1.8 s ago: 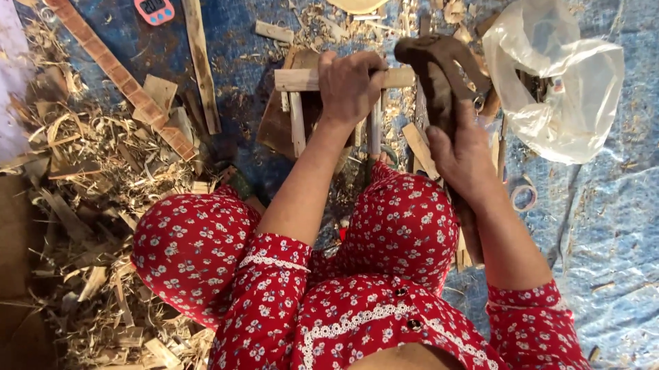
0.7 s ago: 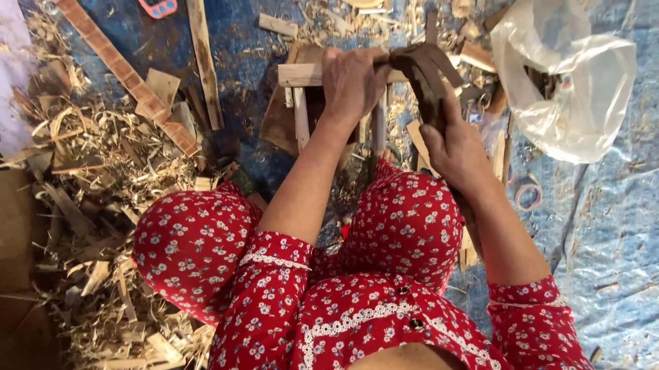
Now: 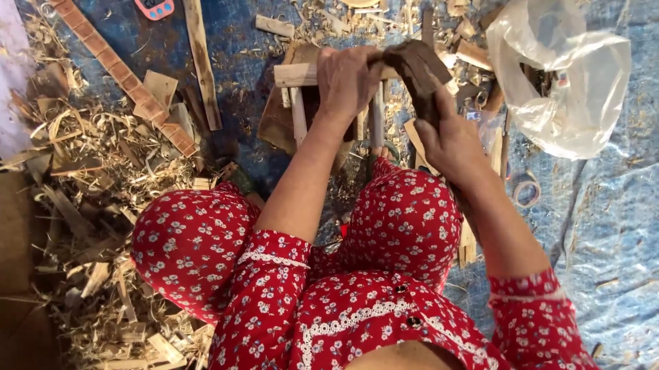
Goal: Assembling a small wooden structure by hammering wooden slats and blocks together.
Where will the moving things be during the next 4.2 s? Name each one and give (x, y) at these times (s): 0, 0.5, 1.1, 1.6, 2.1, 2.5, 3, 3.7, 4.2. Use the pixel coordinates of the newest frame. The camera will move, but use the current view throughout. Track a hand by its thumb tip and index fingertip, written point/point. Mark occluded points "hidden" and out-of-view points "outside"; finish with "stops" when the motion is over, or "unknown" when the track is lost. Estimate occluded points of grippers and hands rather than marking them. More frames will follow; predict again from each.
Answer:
claw hammer with wooden handle: (432, 113) (436, 117) (446, 107) (450, 111) (435, 120) (439, 119) (432, 110) (424, 116) (442, 119)
left hand: (390, 58)/(383, 57) (393, 88)/(383, 69) (380, 76)/(381, 57) (381, 80)/(381, 63) (390, 60)/(378, 72) (387, 69)/(382, 61) (380, 82)/(380, 68) (380, 71)/(376, 72) (369, 76)/(374, 61)
right hand: (423, 126)/(434, 78) (430, 131)/(452, 96) (441, 128)/(453, 88) (447, 128)/(462, 76) (429, 133)/(446, 90) (433, 134)/(448, 89) (424, 124)/(436, 87) (418, 129)/(425, 96) (440, 138)/(455, 90)

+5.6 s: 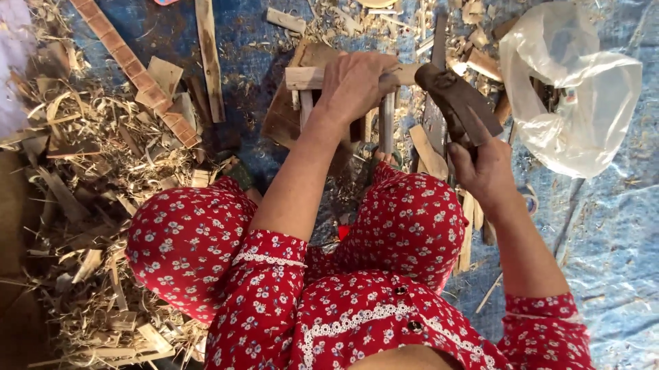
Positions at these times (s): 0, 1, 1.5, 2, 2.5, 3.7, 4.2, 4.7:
claw hammer with wooden handle: (461, 132) (454, 121) (448, 127) (449, 131) (430, 123) (441, 132) stops
left hand: (392, 81)/(392, 69) (401, 74)/(375, 84) (399, 65)/(381, 69) (379, 88)/(377, 65) (387, 74)/(387, 70) (367, 70)/(367, 80) (389, 67)/(387, 55) (381, 96)/(385, 39)
right hand: (456, 148)/(464, 109) (445, 137)/(456, 115) (438, 139)/(455, 111) (438, 139)/(450, 105) (420, 129)/(432, 95) (436, 151)/(440, 105) (439, 144)/(465, 104) (434, 139)/(458, 99)

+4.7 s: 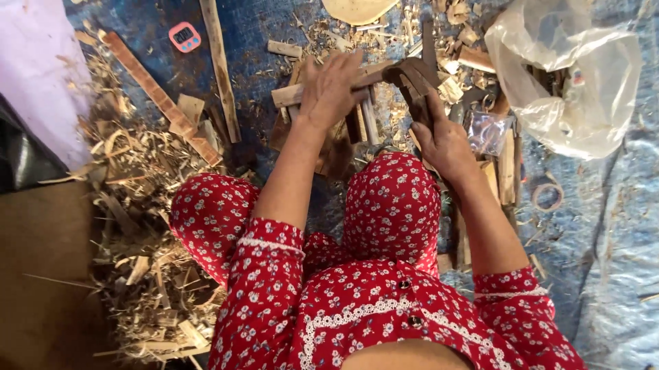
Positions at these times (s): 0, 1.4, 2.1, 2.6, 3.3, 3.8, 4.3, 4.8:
claw hammer with wooden handle: (422, 117) (448, 96) (452, 131) (459, 134) (444, 119) (520, 138) (501, 200) (474, 204)
small wooden slat structure: (334, 98) (347, 84) (331, 103) (333, 111) (335, 111) (312, 105) (312, 110) (348, 91)
left hand: (367, 98)/(361, 48) (361, 79)/(355, 70) (374, 81)/(366, 76) (360, 108)/(357, 87) (358, 101)/(351, 102) (331, 107)/(319, 123) (334, 94)/(325, 99) (342, 118)/(346, 89)
right hand: (416, 125)/(433, 87) (430, 98)/(425, 75) (443, 141)/(462, 112) (446, 142)/(457, 119) (442, 132)/(441, 117) (534, 144)/(504, 85) (497, 211)/(485, 199) (465, 210)/(451, 185)

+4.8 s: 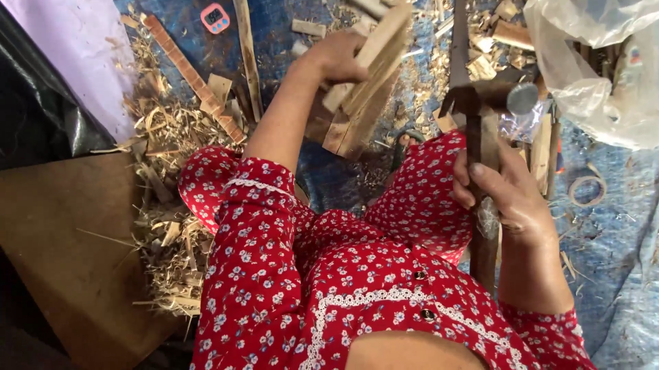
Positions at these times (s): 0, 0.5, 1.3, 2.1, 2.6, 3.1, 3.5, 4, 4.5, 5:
claw hammer with wooden handle: (484, 164) (492, 102) (429, 100) (427, 106) (428, 113) (423, 124) (425, 121) (422, 115) (409, 111) (410, 111)
left hand: (360, 80)/(366, 50) (360, 85)/(355, 70) (361, 83)/(361, 71) (368, 81)/(357, 62) (373, 89)/(360, 65) (367, 84)/(356, 63) (366, 87)/(359, 62) (369, 86)/(353, 63) (364, 83)/(350, 56) (357, 84)/(351, 56)
right hand: (473, 169)/(462, 144) (494, 115)/(475, 81) (399, 99)/(399, 58) (402, 76)/(394, 65) (392, 88)/(384, 79) (374, 92)/(371, 75) (375, 93)/(369, 69) (375, 87)/(368, 73) (382, 103)/(381, 78) (388, 100)/(383, 73)

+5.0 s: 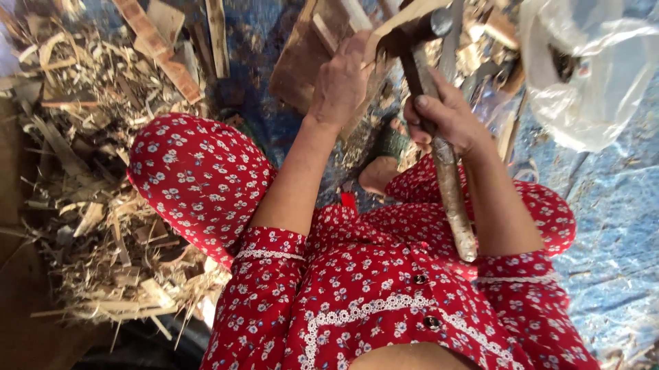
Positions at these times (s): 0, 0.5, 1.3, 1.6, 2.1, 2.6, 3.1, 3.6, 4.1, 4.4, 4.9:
claw hammer with wooden handle: (432, 113) (430, 116) (458, 102) (455, 103) (456, 96) (452, 97) (480, 104) (491, 110) (491, 138) (501, 149) (458, 131)
small wooden slat structure: (383, 33) (389, 27) (381, 39) (385, 32) (379, 35) (383, 30) (379, 37) (391, 34) (400, 37) (402, 45) (396, 45)
left hand: (363, 66)/(365, 30) (370, 57)/(375, 37) (370, 62)/(369, 35) (374, 64)/(374, 30) (369, 58)/(367, 30) (368, 56)/(366, 32) (371, 57)/(373, 34) (369, 55)/(383, 35) (361, 49)/(374, 25) (358, 49)/(375, 28) (368, 56)/(369, 24)
right hand: (414, 98)/(404, 61) (412, 95)/(408, 47) (434, 93)/(459, 32) (441, 90)/(443, 40) (430, 94)/(447, 34) (433, 96)/(449, 37) (448, 82)/(458, 15) (471, 78)/(488, 15) (481, 98)/(507, 33) (490, 113)/(519, 49) (449, 94)/(458, 47)

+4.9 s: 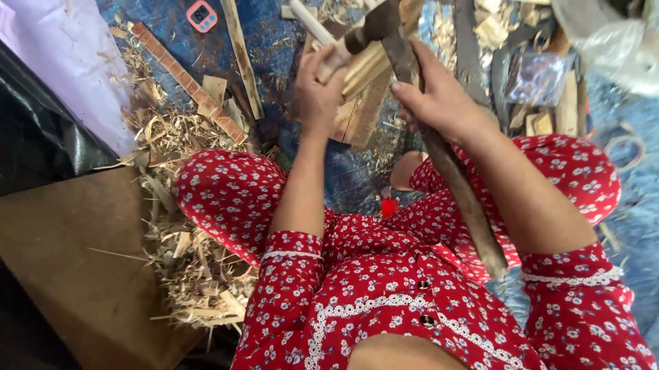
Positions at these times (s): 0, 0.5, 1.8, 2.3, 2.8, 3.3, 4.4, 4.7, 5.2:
claw hammer with wooden handle: (420, 111) (404, 100) (442, 68) (461, 66) (467, 76) (444, 90) (446, 91) (451, 123) (434, 162)
small wooden slat structure: (362, 53) (352, 50) (347, 53) (352, 52) (355, 57) (353, 60) (354, 61) (365, 47) (387, 36)
left hand: (342, 71)/(332, 46) (349, 78)/(342, 62) (353, 77)/(340, 61) (354, 77)/(337, 58) (361, 78)/(343, 58) (360, 80)/(341, 67) (360, 76)/(342, 67) (366, 74)/(346, 47) (348, 64)/(351, 59)
right hand: (391, 82)/(399, 39) (385, 91)/(394, 44) (394, 45)/(388, 7) (407, 41)/(396, 19) (418, 56)/(414, 20) (405, 82)/(401, 38) (416, 81)/(394, 29) (433, 112)/(431, 77) (420, 149)/(418, 129)

